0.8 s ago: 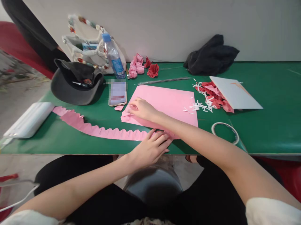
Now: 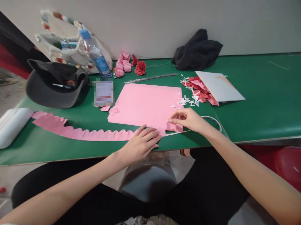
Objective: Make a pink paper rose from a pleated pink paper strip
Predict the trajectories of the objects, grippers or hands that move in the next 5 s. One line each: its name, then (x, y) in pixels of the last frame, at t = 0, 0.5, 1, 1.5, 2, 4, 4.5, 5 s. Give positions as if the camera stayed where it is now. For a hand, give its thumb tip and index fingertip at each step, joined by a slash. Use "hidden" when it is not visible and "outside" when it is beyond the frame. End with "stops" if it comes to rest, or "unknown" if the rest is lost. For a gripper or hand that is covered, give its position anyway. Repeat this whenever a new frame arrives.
small pink paper petal: (171, 125) (169, 130) (169, 131) hidden hidden hidden hidden hidden
small pink paper petal: (114, 111) (114, 111) (114, 111) (114, 111) (120, 110) (174, 128) stops
right hand: (168, 122)/(169, 122) (167, 128)/(167, 128) (168, 127)/(170, 128) (140, 120)/(140, 120) (118, 114)/(117, 111) (171, 129)/(173, 128) stops

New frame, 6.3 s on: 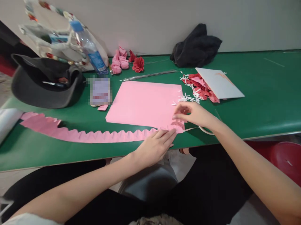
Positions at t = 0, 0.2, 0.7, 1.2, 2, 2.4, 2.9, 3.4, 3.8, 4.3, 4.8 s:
pleated pink paper strip: (92, 137) (92, 137) (92, 137) (92, 137) (92, 137) (92, 137) (92, 137) (92, 137) (89, 137) stops
white tape roll: (209, 127) (209, 127) (209, 127) (209, 127) (209, 127) (209, 127) (209, 127) (209, 127) (207, 123) (176, 86) (177, 91)
small pink paper petal: (103, 108) (103, 108) (108, 101) (112, 109) (181, 127) (181, 129) (181, 128) (181, 128) hidden hidden hidden
left hand: (172, 145)/(177, 133) (171, 147)/(176, 135) (168, 146)/(175, 136) (168, 145)/(176, 134) (169, 145)/(179, 136) (168, 145)/(179, 137) (176, 146)/(180, 133) (175, 147)/(178, 134) (172, 143)/(176, 138) (154, 98)/(162, 115) (158, 113)/(160, 117)
right hand: (171, 119)/(173, 117) (132, 110)/(129, 109) (113, 110)/(114, 112) (114, 113)/(114, 110) (178, 124)/(176, 124) (178, 127)/(177, 128) (179, 126)/(179, 127) (194, 120)/(192, 115) (208, 112)/(209, 113) (180, 72)/(181, 71) (184, 76)/(182, 76)

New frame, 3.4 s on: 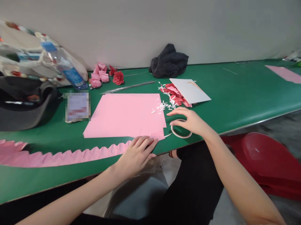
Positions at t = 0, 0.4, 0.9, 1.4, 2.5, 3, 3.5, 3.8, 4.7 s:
pleated pink paper strip: (63, 158) (63, 159) (56, 162) (59, 161) (57, 162) (57, 162) (53, 162) (52, 162) (59, 160)
white tape roll: (181, 129) (179, 128) (139, 105) (143, 107) (152, 119) (155, 136) (155, 143) (154, 146) (192, 124)
left hand: (155, 154)/(158, 141) (151, 150)/(155, 146) (121, 113)/(132, 127) (127, 126)/(129, 129) (124, 119)/(124, 125) (124, 124)/(127, 130) (126, 133)/(130, 137) (131, 133)/(131, 140) (127, 115)/(135, 117)
right hand: (170, 126)/(168, 122) (179, 118)/(180, 118) (138, 91)/(137, 91) (141, 94)/(138, 95) (132, 121)/(122, 114) (133, 125)/(131, 130) (132, 132)/(131, 138) (141, 134)/(139, 140) (163, 103)/(158, 106)

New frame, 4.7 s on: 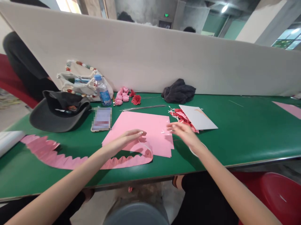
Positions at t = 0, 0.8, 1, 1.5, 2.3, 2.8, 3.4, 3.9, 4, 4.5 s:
pleated pink paper strip: (81, 163) (75, 165) (72, 166) (68, 167) (72, 154) (85, 129) (89, 122) (80, 128) (78, 131) (74, 145)
thin stem wire: hidden hidden hidden hidden hidden hidden hidden (127, 84) (132, 77) (143, 118)
left hand: (143, 134)/(147, 135) (141, 133)/(145, 135) (142, 134)/(144, 135) (141, 132)/(144, 139) (136, 129)/(137, 135) (131, 117)/(131, 122) (128, 114)/(129, 119) (128, 112)/(131, 113) (127, 113)/(128, 114) (130, 120)/(128, 121)
right hand: (172, 127)/(167, 128) (146, 125)/(146, 125) (138, 132)/(140, 134) (139, 132)/(142, 135) (140, 113)/(137, 124) (133, 103)/(132, 101) (134, 101)/(134, 102) (128, 83)/(124, 81) (134, 76)/(130, 70) (145, 123)/(140, 119)

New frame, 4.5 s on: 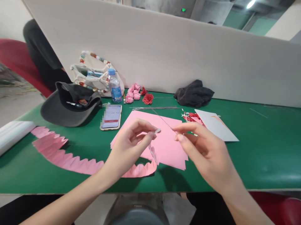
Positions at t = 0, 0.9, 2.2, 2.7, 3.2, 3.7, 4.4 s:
pleated pink paper strip: (86, 166) (63, 193) (68, 193) (49, 199) (29, 216) stops
thin stem wire: (176, 133) (175, 145) (174, 145) (176, 144) stops
left hand: (157, 132)/(154, 133) (152, 140)/(142, 147) (153, 142)/(146, 147) (157, 145)/(149, 150) (156, 147)/(151, 147) (159, 147)/(151, 147) (161, 148)/(152, 146)
right hand: (178, 139)/(173, 133) (174, 147)/(166, 144) (172, 145)/(165, 144) (172, 145)/(168, 145) (174, 144)/(170, 145) (176, 144)/(170, 146) (176, 143)/(170, 147)

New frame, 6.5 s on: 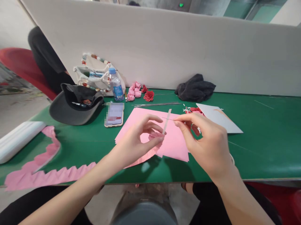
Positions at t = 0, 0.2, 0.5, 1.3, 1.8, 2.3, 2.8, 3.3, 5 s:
pleated pink paper strip: (57, 176) (57, 177) (57, 176) (57, 177) (58, 176) (60, 175) (59, 175) (57, 175) (153, 128)
thin stem wire: (183, 123) (183, 124) (183, 124) (182, 127) (181, 129) (179, 130) (178, 131) (178, 132) (262, 146)
left hand: (164, 137)/(164, 125) (162, 140)/(168, 118) (163, 140)/(172, 118) (164, 141)/(168, 114) (163, 138)/(168, 112) (163, 135)/(166, 109) (162, 135)/(164, 107) (161, 138)/(164, 110) (152, 142)/(153, 127)
right hand: (180, 123)/(176, 125) (179, 124)/(175, 125) (179, 125)/(175, 126) (176, 126)/(173, 128) (175, 129)/(171, 131) (173, 130)/(170, 134) (173, 132)/(168, 135) (173, 132)/(170, 136) (244, 83)/(246, 88)

